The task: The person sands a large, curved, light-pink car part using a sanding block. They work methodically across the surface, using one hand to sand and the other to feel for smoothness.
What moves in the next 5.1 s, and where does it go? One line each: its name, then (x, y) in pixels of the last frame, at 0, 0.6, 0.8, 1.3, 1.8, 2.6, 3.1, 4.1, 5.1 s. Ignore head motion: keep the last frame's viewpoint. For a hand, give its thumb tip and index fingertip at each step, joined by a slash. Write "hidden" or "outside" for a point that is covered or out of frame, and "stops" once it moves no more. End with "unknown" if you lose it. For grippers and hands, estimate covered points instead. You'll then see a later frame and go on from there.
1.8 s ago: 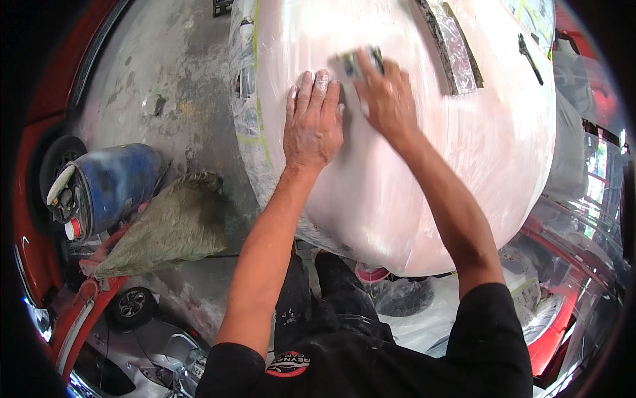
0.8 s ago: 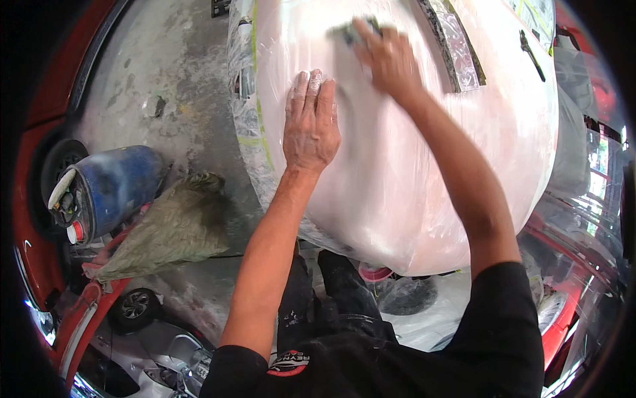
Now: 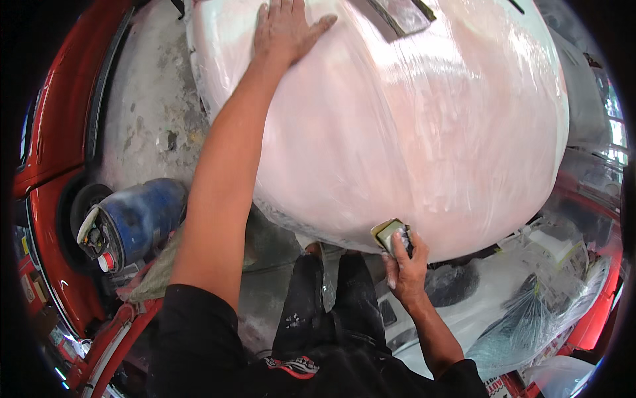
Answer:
small sanding block wrapped in sandpaper: (393, 238) (425, 212) (426, 219) (436, 228) (452, 224) (437, 227) (419, 208) (381, 218) (370, 194)
left hand: (332, 20)/outside (400, 205)/(380, 155) (397, 246)/(388, 205) (371, 70)/(323, 33) (416, 229)/(400, 184) (366, 70)/(322, 37) (396, 229)/(383, 194) (380, 232)/(383, 210) (367, 203)/(371, 180)
right hand: (388, 254)/(394, 232) (417, 231)/(433, 204) (421, 236)/(433, 210) (428, 246)/(442, 221) (444, 239)/(460, 214) (429, 244)/(443, 220) (411, 222)/(420, 198) (431, 102)/(438, 82) (430, 102)/(436, 83)

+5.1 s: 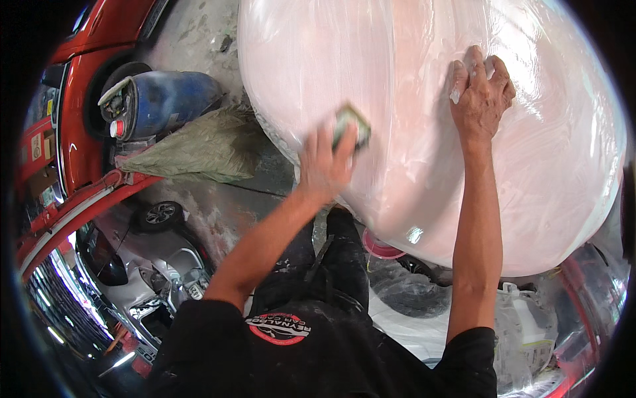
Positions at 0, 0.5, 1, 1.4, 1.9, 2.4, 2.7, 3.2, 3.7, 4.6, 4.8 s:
small sanding block wrapped in sandpaper: (349, 129) (342, 117) (339, 115) (340, 90) (333, 62) outside outside outside outside outside outside
left hand: (345, 140)/(353, 113) (341, 117)/(344, 84) (330, 120)/(344, 92) (336, 93)/(342, 62) (334, 69)/(344, 37) outside outside outside outside outside outside

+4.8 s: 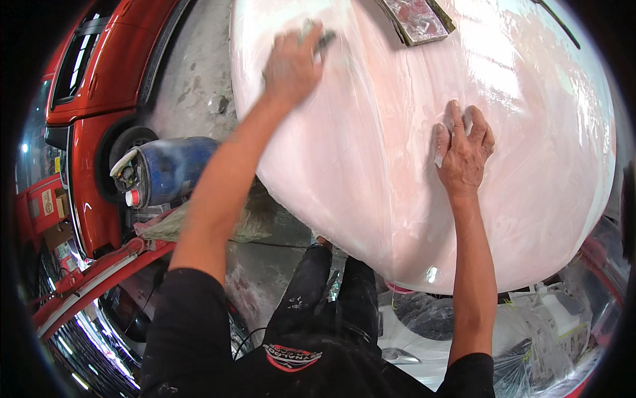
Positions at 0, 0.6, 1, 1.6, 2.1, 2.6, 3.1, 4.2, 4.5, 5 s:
small sanding block wrapped in sandpaper: (315, 41) (293, 19) (286, 22) (288, 33) (268, 12) (259, 27) (267, 31) (316, 28) (320, 61) (310, 30)
left hand: (319, 46)/(315, 18) (304, 36)/(300, 12) (293, 37)/(288, 14) (295, 42)/(293, 18) (280, 24)/(276, 5) (268, 40)/(266, 19) (282, 48)/(275, 26) (316, 34)/(310, 10) (323, 59)/(319, 30) (315, 41)/(312, 14)

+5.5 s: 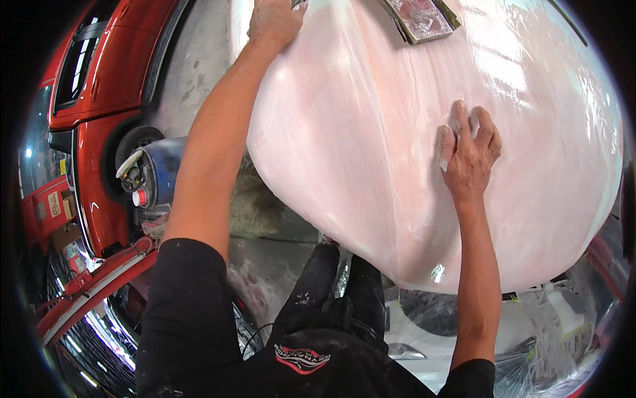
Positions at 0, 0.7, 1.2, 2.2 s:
small sanding block wrapped in sandpaper: (295, 4) (308, 38) (297, 17) (372, 219)
left hand: (307, 14)/outside (309, 51)/(309, 21) (305, 25)/(303, 4) (368, 213)/(376, 197)
right hand: (445, 131)/(456, 106) (452, 134)/(464, 110) (453, 131)/(463, 108) (455, 121)/(465, 99)

